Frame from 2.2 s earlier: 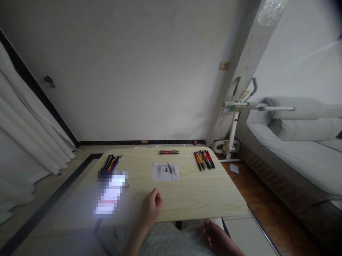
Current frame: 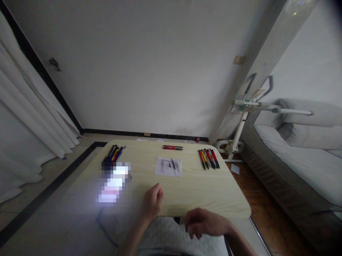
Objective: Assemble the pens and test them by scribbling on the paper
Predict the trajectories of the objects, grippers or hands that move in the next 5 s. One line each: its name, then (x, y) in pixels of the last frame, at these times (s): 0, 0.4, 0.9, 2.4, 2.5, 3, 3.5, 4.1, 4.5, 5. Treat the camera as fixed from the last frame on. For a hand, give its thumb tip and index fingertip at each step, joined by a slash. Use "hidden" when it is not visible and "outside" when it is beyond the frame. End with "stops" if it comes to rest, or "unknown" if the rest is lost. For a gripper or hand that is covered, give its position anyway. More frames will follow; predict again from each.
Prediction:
small black pen clicker part: (170, 165) (170, 165) (169, 165) (169, 165) (169, 165) (169, 164) (169, 175) (169, 186) stops
left hand: (162, 194)/(161, 198) (161, 194)/(160, 197) (160, 194)/(159, 196) (163, 189)/(164, 190) (163, 189)/(164, 190) (163, 189)/(164, 190) (164, 188)/(164, 190) (165, 189)/(165, 190) stops
right hand: (191, 229)/(188, 230) (173, 170)/(173, 170) (167, 165)/(167, 165) (171, 166)/(172, 168) (171, 165)/(172, 168) (170, 165)/(171, 167) (173, 175)/(171, 176) (172, 186)/(170, 184) (172, 186)/(170, 185) (170, 187)/(168, 184)

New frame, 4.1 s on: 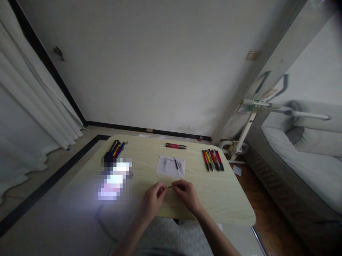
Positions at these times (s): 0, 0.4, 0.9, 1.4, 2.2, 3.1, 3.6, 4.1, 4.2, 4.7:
small black pen clicker part: (170, 187) (170, 188) (170, 187) (171, 190) (172, 189) (171, 188) (172, 189) (172, 189) (172, 188) (182, 181)
clear pen barrel: (166, 164) (166, 164) (166, 164) (166, 164) (166, 164) (161, 171) hidden hidden hidden (163, 174)
left hand: (166, 190)/(167, 191) (167, 190)/(168, 191) (167, 191)/(170, 190) (169, 189)/(170, 190) (165, 166)/(171, 165) (163, 174)/(164, 172) (164, 169)/(169, 167) (163, 171)/(166, 165) (161, 171)/(163, 166) (163, 177)/(165, 173)
right hand: (174, 187)/(172, 185) (174, 187)/(172, 186) (171, 189)/(170, 185) (172, 193)/(170, 189) (174, 192)/(172, 191) (174, 192)/(172, 190) (174, 191)/(172, 191) (174, 192)/(172, 191) (174, 191)/(173, 190) (184, 183)/(182, 183)

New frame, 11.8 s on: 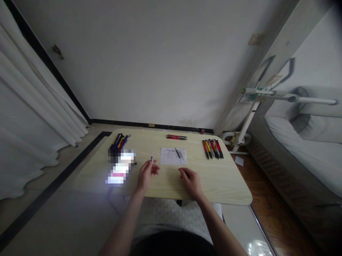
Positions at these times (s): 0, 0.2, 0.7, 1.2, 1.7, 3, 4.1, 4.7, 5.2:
thin black pen refill: (178, 153) (178, 153) (178, 153) (178, 153) (178, 153) (178, 153) (178, 153) (176, 151) (171, 150)
right hand: (182, 171)/(179, 170) (182, 171)/(178, 171) (182, 172)/(178, 172) (182, 172)/(178, 172) (182, 173)/(178, 173) (182, 173)/(178, 172) (185, 164)/(183, 160) (179, 152)/(179, 153) (176, 150)/(178, 150)

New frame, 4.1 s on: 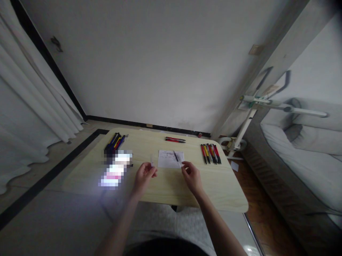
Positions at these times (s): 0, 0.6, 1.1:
thin black pen refill: (176, 156) (174, 154) (169, 153)
right hand: (184, 169)/(182, 164) (177, 156)/(177, 157) (175, 153)/(176, 153)

